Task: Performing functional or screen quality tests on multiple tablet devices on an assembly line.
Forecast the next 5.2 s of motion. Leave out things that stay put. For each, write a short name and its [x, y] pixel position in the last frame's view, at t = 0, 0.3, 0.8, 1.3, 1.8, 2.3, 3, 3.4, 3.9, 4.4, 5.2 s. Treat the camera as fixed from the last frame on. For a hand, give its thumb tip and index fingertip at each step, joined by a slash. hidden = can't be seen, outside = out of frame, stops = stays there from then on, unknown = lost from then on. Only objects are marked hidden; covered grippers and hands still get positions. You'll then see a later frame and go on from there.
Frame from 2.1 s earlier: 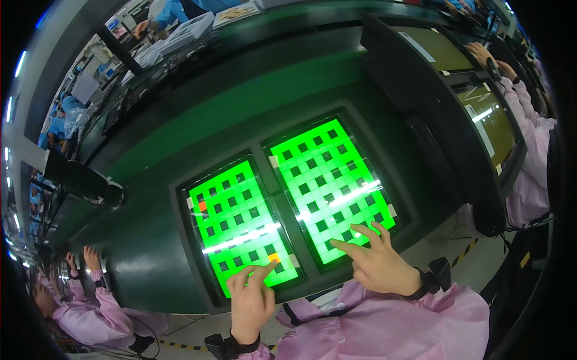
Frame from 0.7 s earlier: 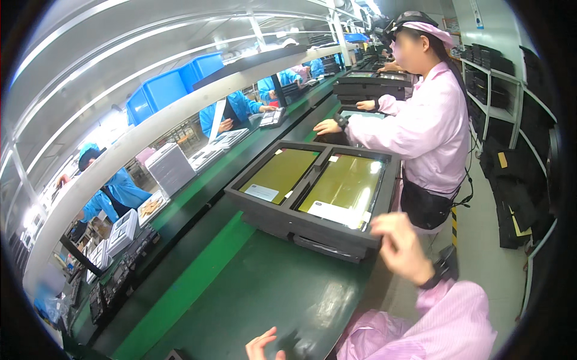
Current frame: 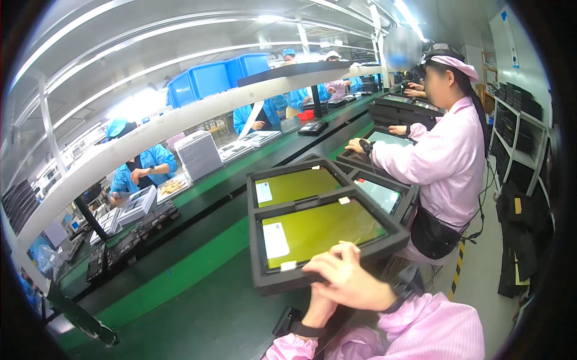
black foam tray with two tablets (yellow test screens): [316, 209] [292, 218] [233, 322] [228, 338] stops
left hand: [340, 276]/[333, 261] [287, 296]/[286, 281] outside/[183, 359] [165, 353]/[159, 346] [228, 341]/[200, 323] [201, 322]/[188, 317] [199, 331]/[188, 324] outside/[195, 359] outside/[178, 351] outside/[160, 350] outside
right hand: [321, 282]/[313, 267] [394, 247]/[399, 232] [335, 300]/[319, 290] [296, 301]/[290, 299] [262, 278]/[252, 270] [261, 280]/[251, 271] [262, 280]/[252, 271] [263, 276]/[252, 268] [264, 276]/[253, 268] [263, 277]/[252, 269] [263, 287]/[248, 283]

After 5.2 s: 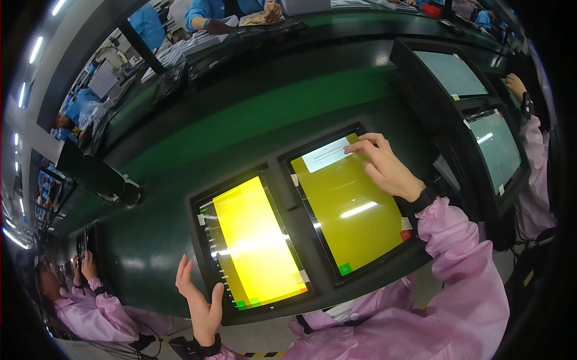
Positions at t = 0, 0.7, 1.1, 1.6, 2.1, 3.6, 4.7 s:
black foam tray with two tablets (white and checkered test screens): [473, 106] [473, 106] [473, 106] [473, 106] [473, 106] [304, 226] [297, 227]
left hand: [224, 287]/[191, 263] [216, 291]/[204, 277] [205, 246]/[195, 230] [210, 245]/[204, 223] [292, 249]/[304, 225] [184, 268]/[196, 255] [194, 273]/[179, 252]
right hand: [370, 166]/[353, 152] [370, 277]/[353, 269] [358, 184]/[344, 167] [358, 187]/[347, 166] [507, 213]/[513, 190] [409, 276]/[399, 253] [376, 189]/[357, 173]

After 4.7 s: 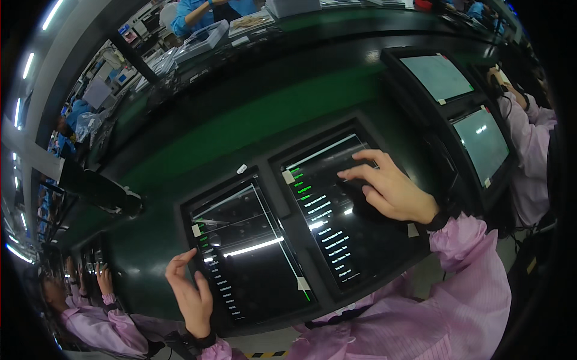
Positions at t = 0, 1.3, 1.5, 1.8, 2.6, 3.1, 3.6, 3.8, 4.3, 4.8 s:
left hand: [199, 278]/[184, 259] [200, 244]/[192, 223] [203, 246]/[193, 226] [230, 278]/[220, 256] [293, 325]/[285, 303] [204, 258]/[188, 236] [207, 256]/[196, 231] [235, 286]/[227, 263] [289, 321]/[288, 295] [232, 244]/[225, 220]
right hand: [369, 191]/[349, 176] [321, 180]/[308, 170] [325, 182]/[312, 173] [359, 207]/[347, 196] [424, 251]/[410, 234] [427, 224]/[421, 199] [427, 226]/[418, 202] [428, 225]/[418, 200] [428, 227]/[417, 202] [398, 168]/[384, 146]

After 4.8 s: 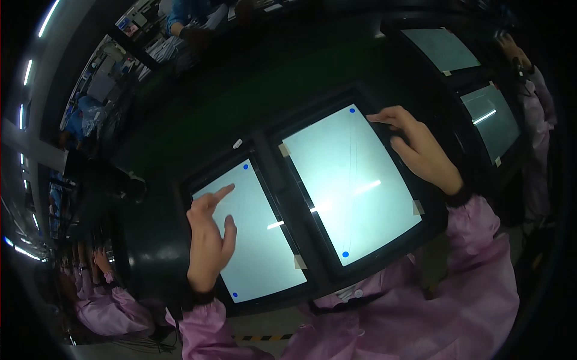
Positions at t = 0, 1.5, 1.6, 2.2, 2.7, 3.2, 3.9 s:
left hand: [227, 223]/[217, 199] [241, 313]/[228, 287] [242, 312]/[229, 286] [233, 210]/[226, 183] [234, 252]/[227, 226] [237, 319]/[227, 300] [207, 272]/[193, 256]
right hand: [398, 141]/[382, 118] [374, 268]/[349, 249] [374, 268]/[349, 248] [400, 236]/[387, 217] [404, 232]/[392, 215] [408, 228]/[391, 205] [381, 180]/[361, 160]

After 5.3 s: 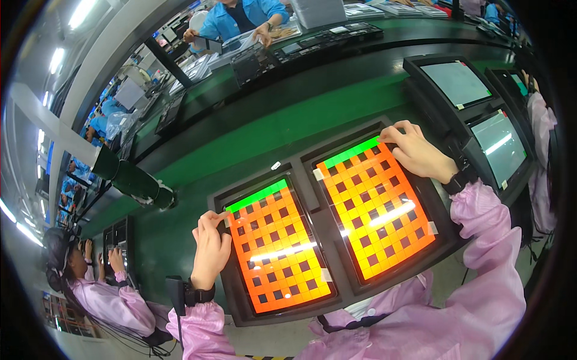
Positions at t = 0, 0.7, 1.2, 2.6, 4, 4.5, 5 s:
left hand: [224, 235]/[220, 217] [247, 308]/[239, 284] [278, 339]/[267, 313] [303, 324]/[310, 291] [254, 241]/[248, 216] [252, 246]/[249, 222] [250, 268]/[248, 245]
right hand: [394, 151]/[385, 138] [433, 223]/[421, 203] [432, 273]/[421, 248] [388, 287]/[373, 270] [386, 283]/[371, 268] [374, 187]/[368, 176] [387, 209]/[371, 192]

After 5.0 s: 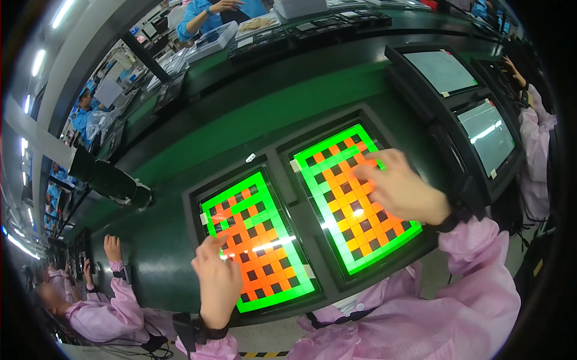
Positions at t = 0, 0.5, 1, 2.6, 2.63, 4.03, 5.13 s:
left hand: [230, 264]/[227, 240] [236, 286]/[229, 257] [239, 299]/[232, 276] [238, 281]/[236, 257] [232, 270]/[230, 246] [267, 309]/[267, 287] [234, 292]/[222, 282]
right hand: [372, 199]/[353, 181] [385, 209]/[374, 192] [397, 228]/[381, 210] [348, 178]/[330, 159] [354, 185]/[333, 168] [383, 176]/[367, 152] [401, 194]/[384, 174]

